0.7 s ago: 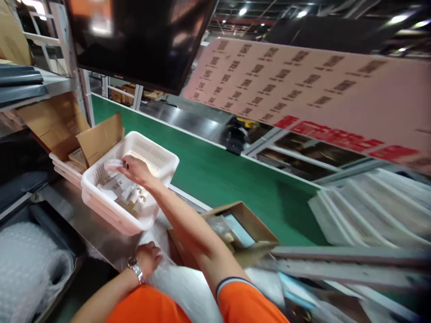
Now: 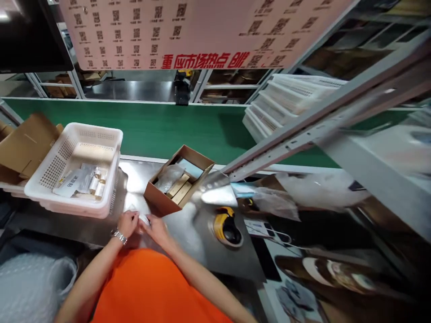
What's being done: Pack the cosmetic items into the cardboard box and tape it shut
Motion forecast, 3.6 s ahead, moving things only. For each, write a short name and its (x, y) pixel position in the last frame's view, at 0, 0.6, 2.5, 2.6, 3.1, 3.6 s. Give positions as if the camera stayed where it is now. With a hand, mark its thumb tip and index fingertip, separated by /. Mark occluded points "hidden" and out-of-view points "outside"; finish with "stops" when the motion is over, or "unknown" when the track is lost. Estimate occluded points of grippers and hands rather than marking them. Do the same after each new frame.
open cardboard box: (179, 182) (179, 182) (179, 182) (179, 182) (184, 186) (181, 232)
small bubble wrap pouch: (140, 218) (142, 223) (144, 157) (140, 168) (148, 178) (147, 179)
large bubble wrap pouch: (169, 177) (169, 177) (216, 195) (209, 190) (177, 188) (151, 210)
round white and pink container: hidden hidden (235, 189) (229, 183) (185, 188) (153, 213)
left hand: (138, 213)/(139, 218) (139, 217)/(141, 219) (144, 174)/(147, 174) (139, 181)/(140, 178) (155, 197)/(148, 189) (142, 198)/(143, 190)
right hand: (141, 222)/(143, 219) (142, 226)/(142, 226) (254, 178)/(236, 179) (248, 173)/(231, 174) (187, 174)/(192, 183) (155, 205)/(149, 209)

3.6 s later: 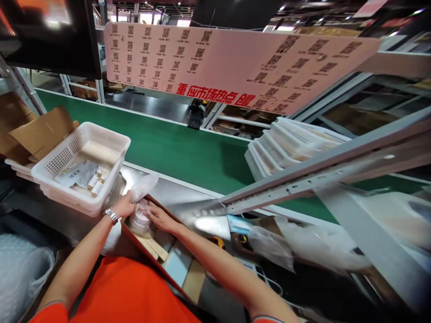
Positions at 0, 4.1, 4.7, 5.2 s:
small bubble wrap pouch: (143, 187) (133, 215) hidden hidden
large bubble wrap pouch: (140, 217) (202, 215) (192, 217) (199, 221)
round white and pink container: (141, 219) (210, 241) (205, 247) (212, 250)
right hand: (144, 212)/(138, 215) (204, 227)/(211, 220) (202, 234)/(208, 229) (215, 235)/(210, 230)

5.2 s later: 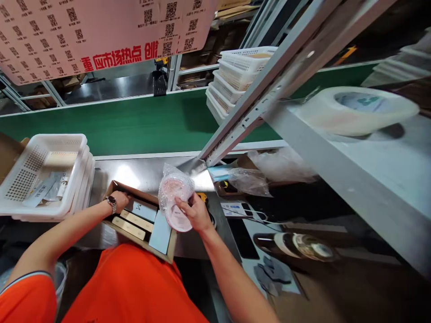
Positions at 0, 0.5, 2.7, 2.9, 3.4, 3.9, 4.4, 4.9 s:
large bubble wrap pouch: (175, 188) (174, 188) (115, 223) (103, 201) (127, 202) (118, 195) (119, 191) (131, 189)
round white and pink container: (179, 211) (178, 211) (133, 203) (141, 213) (147, 218) (152, 213) (135, 219) (142, 219)
slim light blue carton: (143, 211) (141, 210) (119, 219) stops
left hand: (121, 205)/(130, 197) (131, 213)/(140, 203) (120, 205)/(126, 201) (100, 186)/(105, 175) (120, 192)/(122, 191) (106, 190)/(111, 188) (103, 182)/(109, 183) (116, 195)/(119, 195)
right hand: (175, 197)/(178, 193) (174, 198)/(177, 193) (121, 196)/(121, 197) (120, 198)/(122, 196) (131, 201)/(143, 209) (137, 197)/(144, 197) (125, 207)/(131, 204) unknown

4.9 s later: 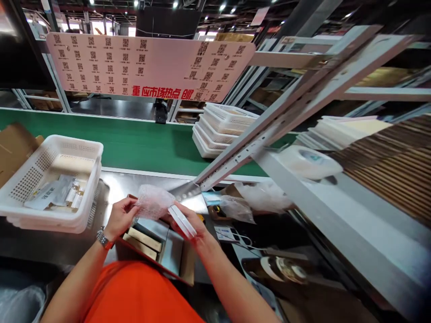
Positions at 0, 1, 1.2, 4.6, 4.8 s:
large bubble wrap pouch: (154, 201) (156, 202) (151, 205) (113, 213) (113, 213)
round white and pink container: (171, 231) (183, 233) (179, 220) hidden hidden
left hand: (141, 205)/(140, 205) (150, 209)/(143, 214) (146, 204)/(142, 210) (48, 201)/(50, 187) unknown

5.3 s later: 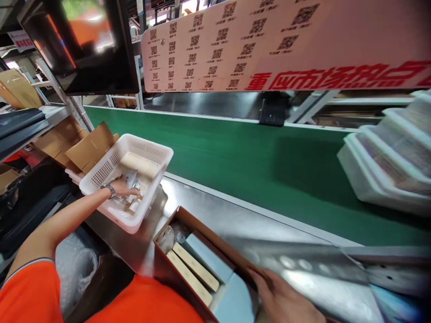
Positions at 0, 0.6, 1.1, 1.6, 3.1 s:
open cardboard box: (205, 267) (205, 275) (205, 276) (211, 279) (210, 280)
white sachet and small gold-capped bottles: (133, 190) (138, 188) (139, 186) (205, 256) (193, 256)
right hand: (253, 271)/(249, 268) (254, 270)/(246, 265) (252, 269)/(247, 265) (251, 268)/(247, 263) (223, 274)/(212, 247)

